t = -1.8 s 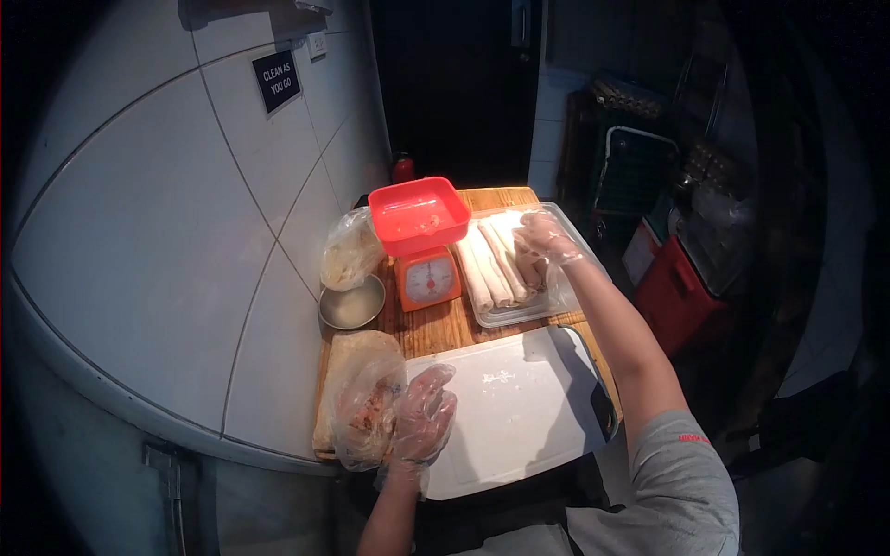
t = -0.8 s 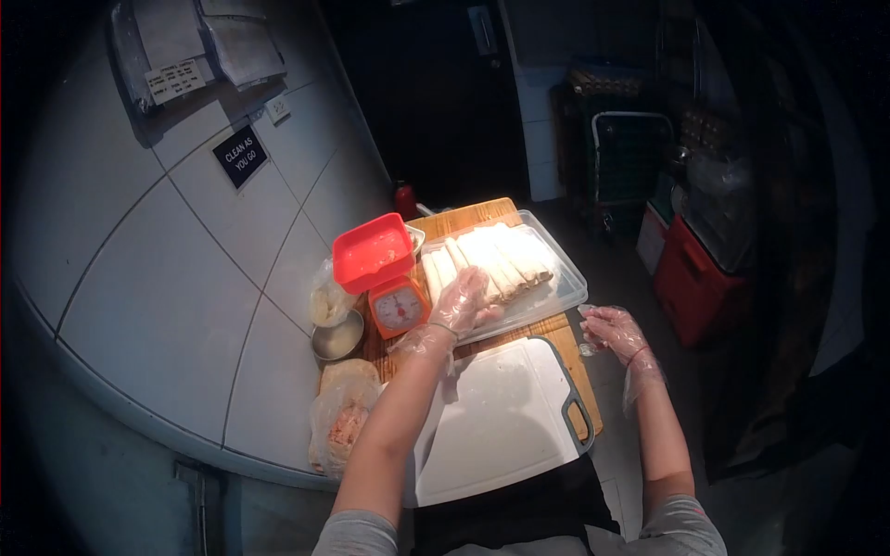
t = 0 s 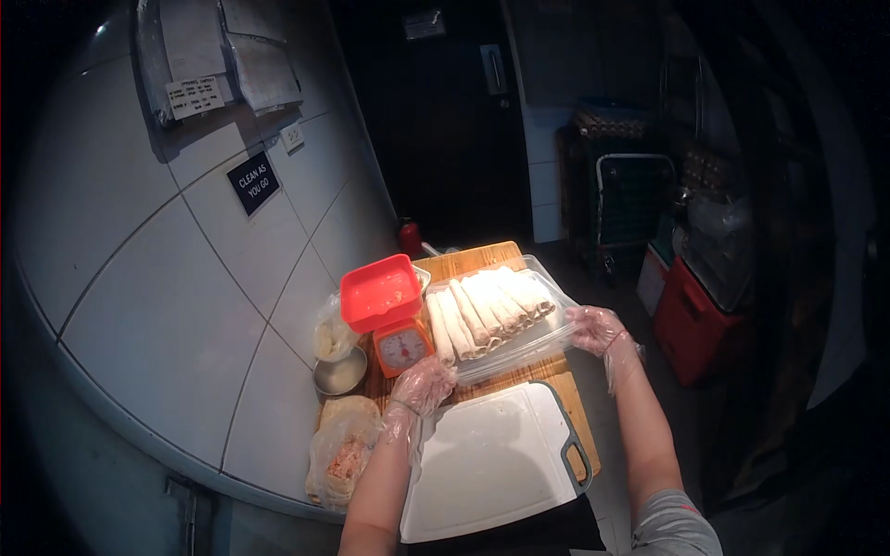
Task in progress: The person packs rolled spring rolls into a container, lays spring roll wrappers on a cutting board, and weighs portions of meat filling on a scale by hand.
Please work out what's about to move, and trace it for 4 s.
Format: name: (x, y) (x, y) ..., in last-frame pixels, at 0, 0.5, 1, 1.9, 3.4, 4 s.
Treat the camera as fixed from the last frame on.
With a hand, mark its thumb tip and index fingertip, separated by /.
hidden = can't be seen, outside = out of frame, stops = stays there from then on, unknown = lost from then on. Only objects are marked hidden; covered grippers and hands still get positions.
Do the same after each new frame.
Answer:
clear plastic lid with spring rolls: (501, 317) (505, 323) (578, 355) (546, 462) (541, 455) (544, 453)
round spring roll wrapper: hidden hidden (430, 372) (430, 372) (520, 313) (513, 307)
left hand: (445, 370)/(452, 357) (453, 385)/(448, 346) (501, 466)/(497, 387) (470, 541)/(461, 487) (504, 325)/(495, 324) (483, 322)/(484, 320)
right hand: (577, 314)/(571, 311) (586, 346)/(572, 316) (694, 404)/(670, 345) (619, 518)/(620, 465) (616, 503)/(604, 460) (617, 506)/(603, 462)

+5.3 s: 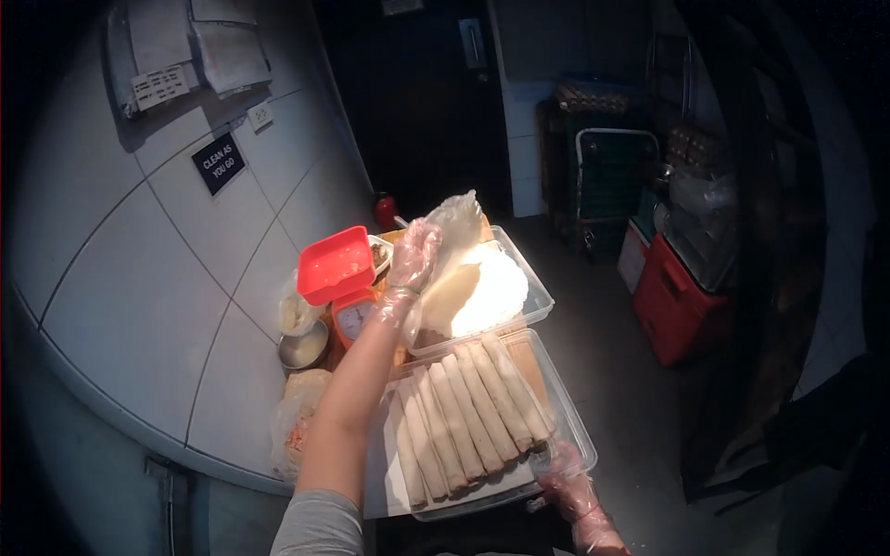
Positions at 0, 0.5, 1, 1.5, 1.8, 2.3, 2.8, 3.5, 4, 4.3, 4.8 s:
clear plastic lid with spring rolls: (484, 423) (521, 416) stops
round spring roll wrapper: (448, 257) (443, 423) (443, 426) (430, 423) (428, 422) (422, 424) (422, 426) (428, 471) (428, 487) (412, 485) (387, 473)
round spring roll wrapper: hidden hidden hidden hidden hidden hidden hidden (440, 396) (447, 398) (440, 392) (282, 368)
left hand: (433, 234)/(427, 226) (420, 318)/(427, 306) (486, 485)/(489, 457) (447, 452)/(451, 454) (454, 475)/(455, 454) (427, 471)/(430, 450) (434, 473)/(433, 453) (399, 447)/(396, 429) (440, 453)/(431, 420) (425, 418)/(427, 407) (230, 311)/(244, 301)
right hand: (543, 478)/(554, 446) (599, 448)/(626, 422) (535, 467)/(531, 455) (472, 471)/(472, 449) (456, 476)/(465, 444) (451, 482)/(455, 465) (441, 486)/(450, 466) (457, 484)/(460, 469) (451, 488)/(446, 470) (433, 493)/(432, 465) (446, 473)/(442, 461)

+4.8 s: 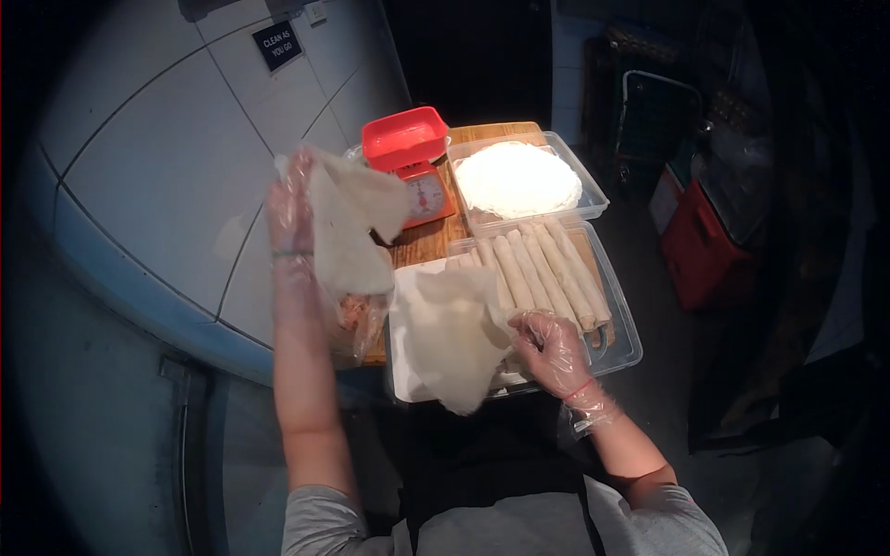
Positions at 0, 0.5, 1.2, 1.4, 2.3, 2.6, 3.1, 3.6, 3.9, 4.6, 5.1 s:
clear plastic lid with spring rolls: (545, 295) (545, 295) (545, 295) (545, 300) (551, 338) (569, 352) (656, 369) (560, 205) (526, 181) stops
round spring roll wrapper: (456, 336) (462, 342) (481, 331) (472, 332) (453, 386) (453, 386) (453, 386) (453, 386) (453, 386) (453, 386) (457, 318)
round spring roll wrapper: (348, 222) (478, 202) (517, 179) (517, 179) (517, 179) (517, 179) (517, 179) (517, 179) hidden hidden hidden
left hand: (300, 156)/(310, 157) (449, 144)/(444, 132) (465, 283)/(475, 280) (482, 407)/(480, 419) (464, 386)/(477, 385) (478, 391)/(483, 399) (563, 413)/(582, 413) (511, 259)/(509, 224) (494, 216)/(490, 204) (440, 301)/(426, 267) (457, 298)/(450, 290)
right hand: (520, 338)/(515, 326) (549, 317)/(553, 301) (624, 321)/(625, 306) (620, 292)/(609, 288) (631, 383)/(610, 322) (636, 411)/(637, 336) (719, 447)/(735, 364) (650, 218)/(636, 200) (593, 175)/(589, 173) (529, 289)/(530, 259) (516, 309)/(520, 289)

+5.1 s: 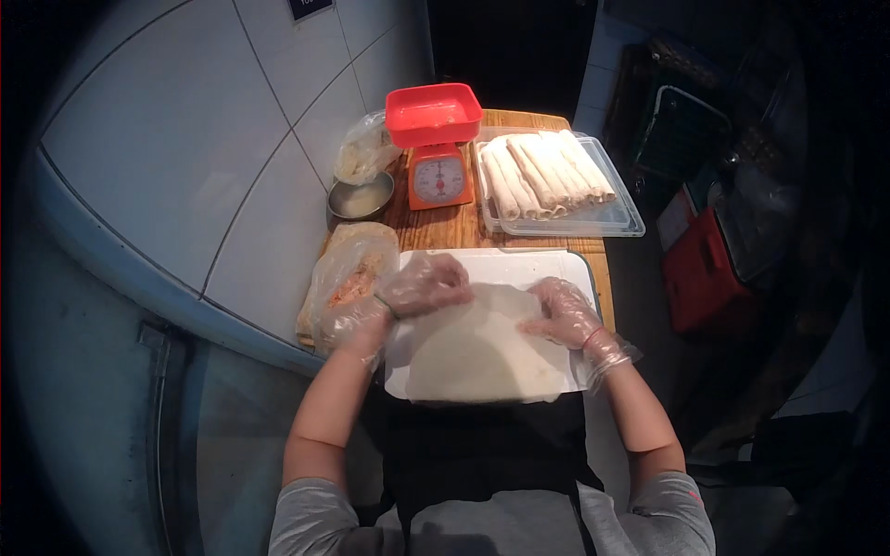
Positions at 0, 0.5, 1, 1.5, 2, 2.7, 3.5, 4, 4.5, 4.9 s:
round spring roll wrapper: (483, 345) (489, 324) (490, 320) (480, 317) stops
left hand: (468, 300)/(460, 289) (436, 286)/(429, 249) (436, 303)/(415, 262) (330, 266)/(324, 254) (341, 310)/(317, 285) (323, 321)/(315, 298) (322, 307)/(320, 297) (336, 309)/(328, 297) (343, 314)/(330, 302) (339, 318)/(324, 301)
right hand: (526, 319)/(533, 299) (548, 305)/(552, 273) (538, 273)/(541, 237) (408, 310)/(390, 283) (358, 295)/(350, 285) (352, 307)/(339, 295) (347, 320)/(345, 302) (328, 275)/(332, 274) (342, 327)/(345, 310) (341, 299)/(340, 293)

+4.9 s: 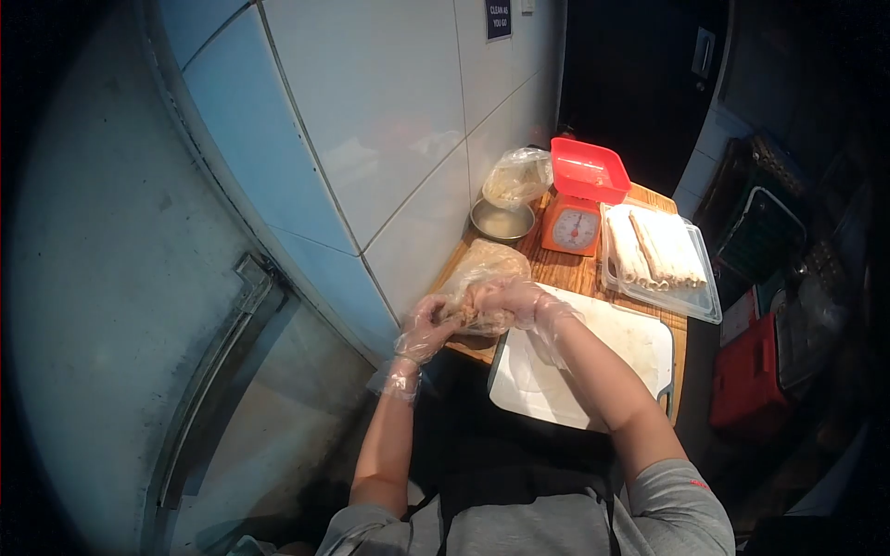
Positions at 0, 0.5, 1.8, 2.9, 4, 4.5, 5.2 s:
portion of meat filling: (470, 309) (454, 291) (478, 294) (576, 171) (587, 172) stops
left hand: (463, 321)/(449, 301) (462, 303)/(432, 276) (478, 301)/(471, 280) (585, 144)/(586, 144) (498, 265)/(495, 252) (471, 324)/(483, 308) (502, 305)/(498, 289)
right hand: (474, 304)/(471, 300) (477, 273)/(464, 266) (505, 282)/(498, 270) (591, 335)/(595, 314) (606, 334)/(608, 327) stops

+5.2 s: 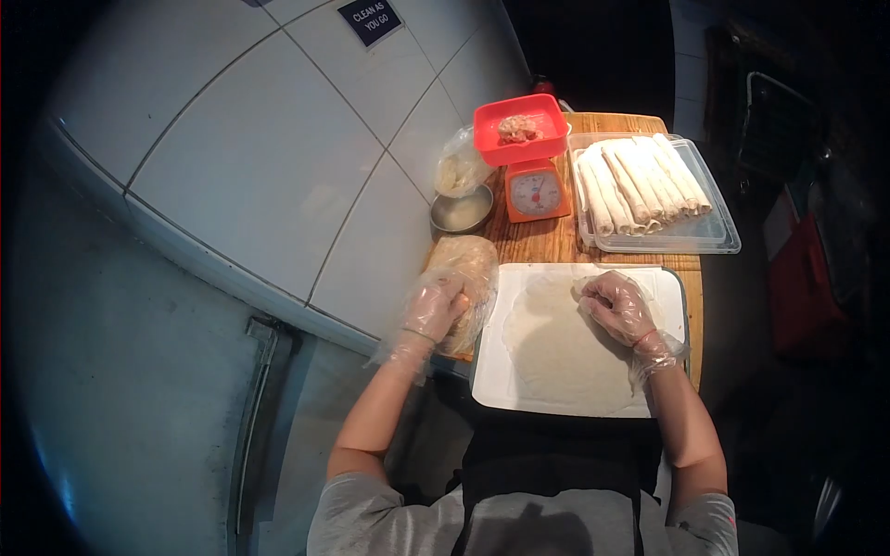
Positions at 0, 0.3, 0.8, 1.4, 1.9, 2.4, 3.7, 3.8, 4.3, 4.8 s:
small pinch of meat filling: hidden hidden (457, 296) (444, 291) (473, 124) hidden hidden hidden hidden hidden
left hand: (467, 302)/(460, 287) (464, 303)/(461, 292) (448, 297)/(449, 298) (440, 290)/(441, 286) (478, 123)/(474, 106) (509, 123)/(504, 87) (514, 127)/(506, 98) (498, 183)/(500, 163) (474, 315)/(471, 303) (468, 301)/(460, 292)

